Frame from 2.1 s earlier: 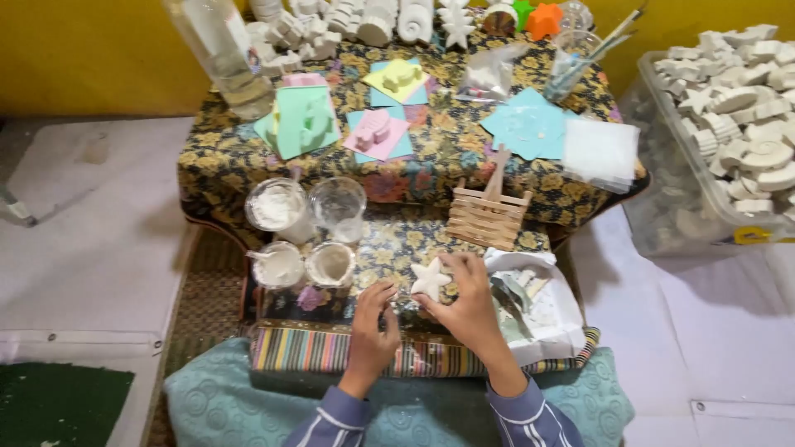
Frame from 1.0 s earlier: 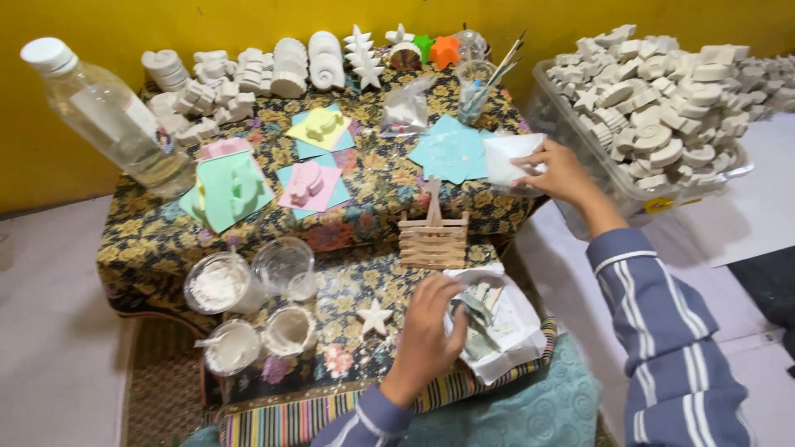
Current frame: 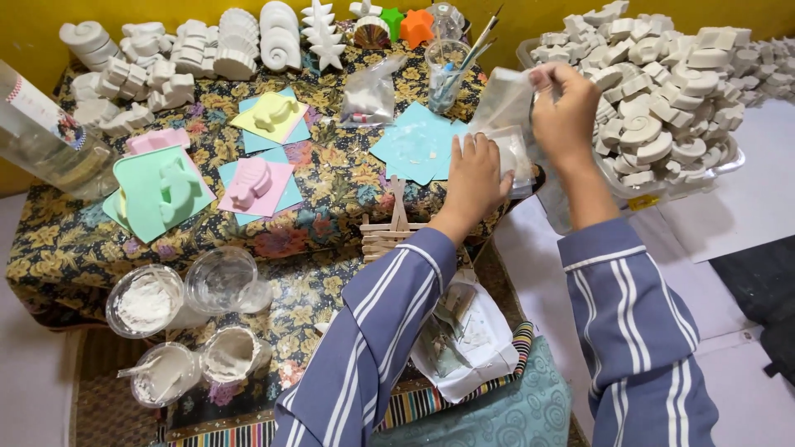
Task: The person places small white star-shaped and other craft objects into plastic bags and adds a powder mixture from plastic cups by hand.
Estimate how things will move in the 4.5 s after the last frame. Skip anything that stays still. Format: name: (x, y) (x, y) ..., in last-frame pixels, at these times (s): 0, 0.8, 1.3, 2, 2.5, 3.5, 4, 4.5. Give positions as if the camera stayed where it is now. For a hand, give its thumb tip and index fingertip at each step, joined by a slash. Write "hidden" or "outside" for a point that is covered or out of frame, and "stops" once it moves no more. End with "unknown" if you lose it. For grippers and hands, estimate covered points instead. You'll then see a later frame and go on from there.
clear plastic bag: (503, 106) (365, 368) (271, 438) outside (277, 407) (291, 417) (282, 406) (287, 391)
left hand: (510, 171)/(485, 142) (359, 332)/(365, 334) (328, 400)/(317, 404) (279, 431)/(279, 393) (280, 400)/(293, 376) (271, 397)/(295, 371) (259, 392)/(279, 373) (263, 374)/(281, 357)
right hand: (538, 76)/(531, 80) (435, 380)/(429, 368) (302, 399)/(307, 395) (293, 400)/(299, 403) (327, 414)/(318, 397) (430, 385)/(414, 379) (323, 350)/(330, 316) (348, 365)/(342, 338)

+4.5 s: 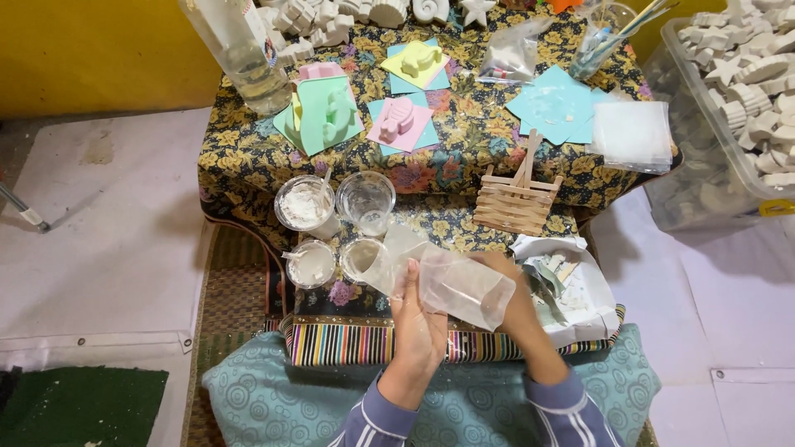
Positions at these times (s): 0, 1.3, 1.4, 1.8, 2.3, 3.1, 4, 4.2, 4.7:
white plaster star: hidden (468, 282) (466, 278) (470, 279) (474, 276) (451, 274) (462, 291) (460, 277) (470, 278)
clear plastic bag: (441, 279) (452, 277) (451, 274) (460, 276) (475, 276) (451, 269) (494, 262) (487, 254) (499, 259)
left hand: (410, 269)/(422, 260) (437, 268)/(464, 259) (438, 272)/(458, 265) (450, 275)/(467, 269) (450, 266)/(472, 265) (426, 260)/(449, 236) (452, 283)/(463, 275) (450, 279)/(453, 263) (446, 265)/(473, 255)
right hand: (469, 285)/(466, 261) (486, 275)/(493, 236) (492, 276)/(488, 243) (488, 301)/(492, 292) (513, 274)/(500, 276) (494, 297)/(492, 225) (546, 252)/(549, 224) (525, 275)/(518, 259) (536, 270)/(539, 262)

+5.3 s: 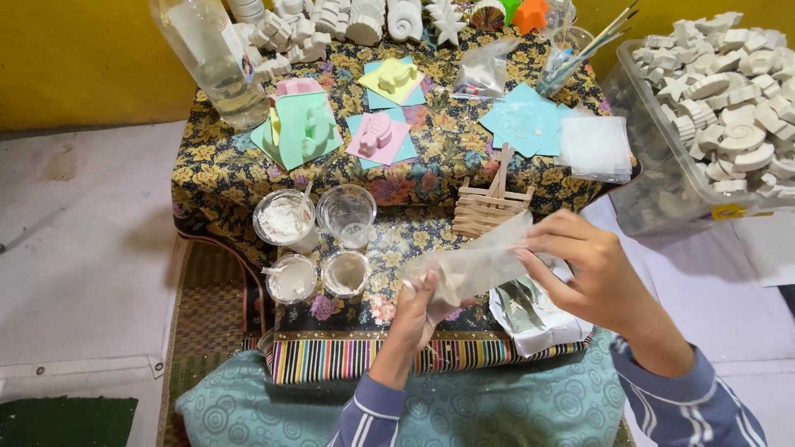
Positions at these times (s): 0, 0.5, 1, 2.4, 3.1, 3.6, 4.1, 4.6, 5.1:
white plaster star: (443, 284) (442, 288) (449, 284) (443, 238) (449, 247) (456, 256) (445, 258) stops
clear plastic bag: (470, 267) (479, 266) (483, 275) (467, 220) (482, 236) (485, 247) stops
blue paintbrush: (586, 52) (586, 52) (586, 52) (608, 18) (632, 209) (492, 227) (479, 235) stops
left hand: (434, 274)/(446, 261) (425, 281)/(435, 269) (444, 282)/(450, 276) (433, 246)/(442, 242) (439, 257)/(434, 262) (439, 259)/(451, 251) stops
right hand: (523, 260)/(522, 252) (568, 251)/(564, 232) (536, 289)/(514, 259) outside (695, 215)/(722, 206) (519, 227)/(521, 222) (584, 198)/(575, 163) (574, 18)/(580, 24) (572, 47)/(562, 47)

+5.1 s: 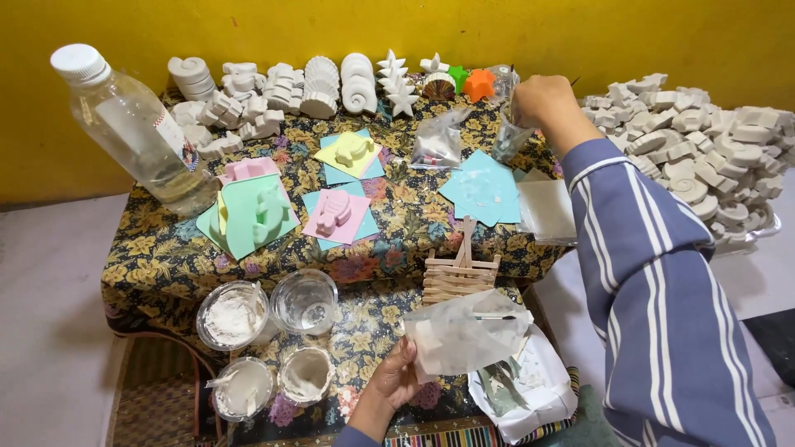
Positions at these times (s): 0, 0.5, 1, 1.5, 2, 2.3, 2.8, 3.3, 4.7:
white plaster star: (426, 339) (425, 337) (438, 349) (437, 348) (441, 370) (438, 361) (439, 369) (431, 357) (436, 383)
clear plastic bag: (466, 332) (463, 328) (471, 344) (456, 338) (467, 362) (465, 352) (460, 356) (450, 319) (443, 380)
blue paintbrush: (462, 318) (459, 314) (468, 325) (458, 330) (462, 351) (463, 343) (456, 345) (438, 323) hidden
small strip of paint pots: hidden (523, 100) (505, 179) (486, 261) (467, 345) (436, 334) (416, 352) hidden hidden
left hand: (414, 348)/(425, 329) (414, 347)/(424, 330) (421, 351)/(435, 335) (423, 355)/(437, 338) (420, 353)/(436, 341) (421, 348)/(439, 339) (421, 351)/(431, 339) (407, 333)/(419, 323) (418, 370)/(416, 386)
right hand: (531, 120)/(521, 119) (538, 110)/(548, 106) (504, 342)/(513, 325) (491, 310)/(484, 311) (491, 338)/(474, 356) (497, 323)/(485, 344) (500, 320)/(465, 333) (431, 382)/(442, 343) (470, 356)/(488, 363)

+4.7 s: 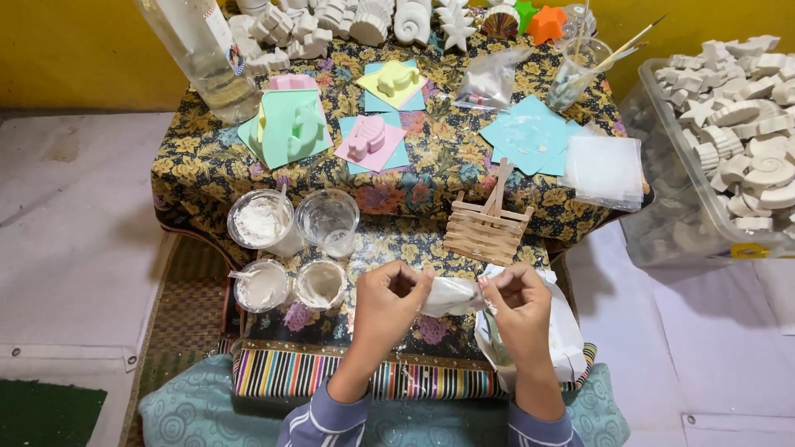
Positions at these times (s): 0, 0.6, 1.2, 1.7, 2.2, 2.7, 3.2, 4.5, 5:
white plaster star: (445, 296) (431, 298) (448, 303) (437, 301) (447, 302) (457, 302) (468, 302) (455, 69) (455, 70)
clear plastic bag: (452, 294) (436, 297) (445, 299) (441, 298) (442, 298) (446, 302) (479, 283) (479, 66) (480, 65)
blue paintbrush: hidden hidden hidden hidden hidden hidden (467, 277) (489, 57) (492, 54)
left hand: (429, 278)/(425, 292) (446, 312)/(418, 253) (440, 301)/(441, 291) (433, 284)/(438, 285) (455, 307)/(457, 295) (450, 320)/(448, 313) (441, 323)/(441, 305) (426, 312)/(425, 308) (424, 312)/(424, 306)
right hand: (483, 279)/(499, 288) (461, 302)/(460, 292) (469, 298)/(463, 285) (459, 308)/(460, 294) (453, 302)/(459, 302) (466, 298)/(452, 299) (508, 254)/(494, 257) (521, 58)/(523, 69) (520, 66)/(517, 70)

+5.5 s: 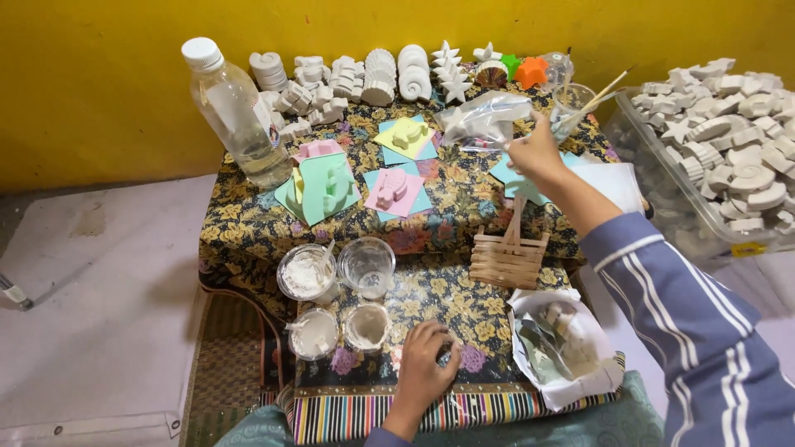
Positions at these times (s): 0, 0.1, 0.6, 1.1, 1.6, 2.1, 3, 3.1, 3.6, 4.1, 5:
yellow silicone mold: (405, 137) (405, 137) (405, 137) (405, 137) (405, 137) (403, 138) (418, 145) (416, 144) (412, 139) (483, 302) (454, 327)
blue paper square: (407, 149) (407, 149) (407, 149) (407, 149) (407, 149) (407, 149) (412, 157) (413, 158) (408, 153) (470, 304) (450, 322)
left hand: (455, 349)/(455, 342) (454, 346)/(452, 333) (439, 362)/(452, 347) (422, 378)/(424, 363) (428, 372)/(429, 364) (430, 375)/(433, 367) (431, 374)/(434, 368) (431, 373)/(435, 367) (427, 372)/(432, 364) (443, 366)/(434, 347) (444, 345)/(436, 341)
right hand: (506, 147)/(534, 110) (500, 158)/(512, 136) (472, 338)/(458, 320) (453, 362)/(452, 347) (444, 350)/(450, 308) (402, 141)/(392, 113) (410, 160)/(413, 119) (417, 158)/(415, 126) (429, 156)/(421, 131) (492, 328)/(499, 281) (466, 342)/(463, 333)

